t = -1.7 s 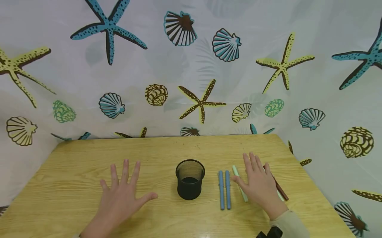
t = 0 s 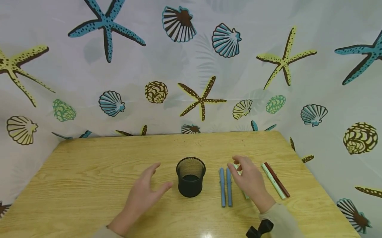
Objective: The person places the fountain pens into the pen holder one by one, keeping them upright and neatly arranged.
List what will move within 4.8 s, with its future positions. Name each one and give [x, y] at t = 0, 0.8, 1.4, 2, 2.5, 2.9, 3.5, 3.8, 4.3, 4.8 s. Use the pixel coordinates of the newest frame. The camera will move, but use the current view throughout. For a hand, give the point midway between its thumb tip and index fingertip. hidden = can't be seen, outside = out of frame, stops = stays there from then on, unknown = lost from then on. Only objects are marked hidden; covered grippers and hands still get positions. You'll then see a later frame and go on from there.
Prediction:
blue fountain pen: [223, 187] [223, 187] [223, 187] [223, 187] [223, 187] [221, 185] [220, 181] [219, 177] [218, 170] [217, 167]
left hand: [159, 167] [169, 165] [173, 164] [175, 162] stops
right hand: [216, 157] [210, 163] [209, 167] [207, 171] [208, 170] [205, 170] [205, 166] [204, 161] [203, 156] [202, 152]

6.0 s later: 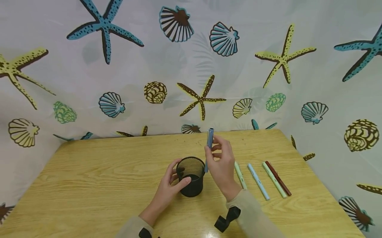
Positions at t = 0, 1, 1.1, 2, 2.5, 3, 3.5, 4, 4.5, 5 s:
blue fountain pen: [209, 151] [198, 161] [197, 161] [192, 172] stops
right hand: [197, 139] [187, 150] [186, 150] [197, 150] [203, 150] [206, 152] [209, 155] [211, 159] [211, 165] [211, 167]

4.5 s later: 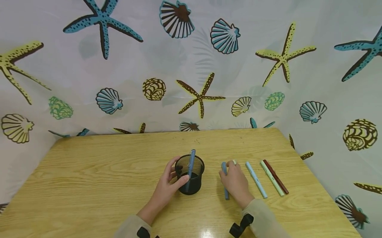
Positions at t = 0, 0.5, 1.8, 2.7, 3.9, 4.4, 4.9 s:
blue fountain pen: [226, 180] [225, 181] [225, 179] [223, 169] [216, 158] [214, 151] [207, 151]
right hand: [210, 163] [210, 166] [210, 163] [206, 155] [203, 146] [202, 141] [196, 141]

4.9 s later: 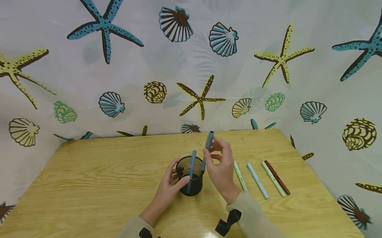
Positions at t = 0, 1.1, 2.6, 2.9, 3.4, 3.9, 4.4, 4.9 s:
blue fountain pen: [207, 151] [202, 165] [192, 172] stops
right hand: [196, 142] [193, 151] [204, 152] [209, 151] [216, 149] [218, 149] [221, 154] [223, 159]

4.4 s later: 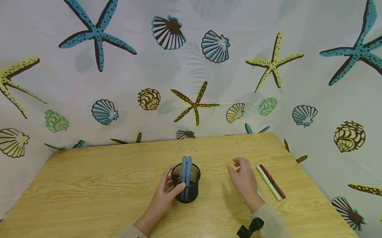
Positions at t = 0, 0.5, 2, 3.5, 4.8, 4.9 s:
pale green fountain pen: [238, 183] [238, 183] [237, 183] [235, 177] [227, 168] [226, 167]
right hand: [216, 159] [218, 164] [219, 171] [218, 166] [211, 157] [210, 156]

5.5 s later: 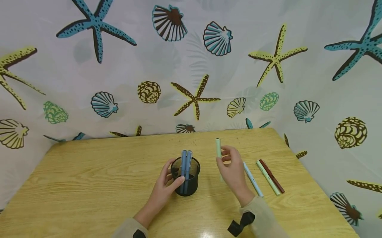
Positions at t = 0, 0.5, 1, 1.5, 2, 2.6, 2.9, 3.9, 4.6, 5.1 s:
pale green fountain pen: [220, 159] [215, 155] [209, 149] [201, 148] [198, 155] [197, 162] [191, 172] stops
right hand: [206, 149] [202, 146] [198, 141] [191, 140] [188, 146] [188, 150] [188, 152] [198, 153] [205, 155] [211, 155]

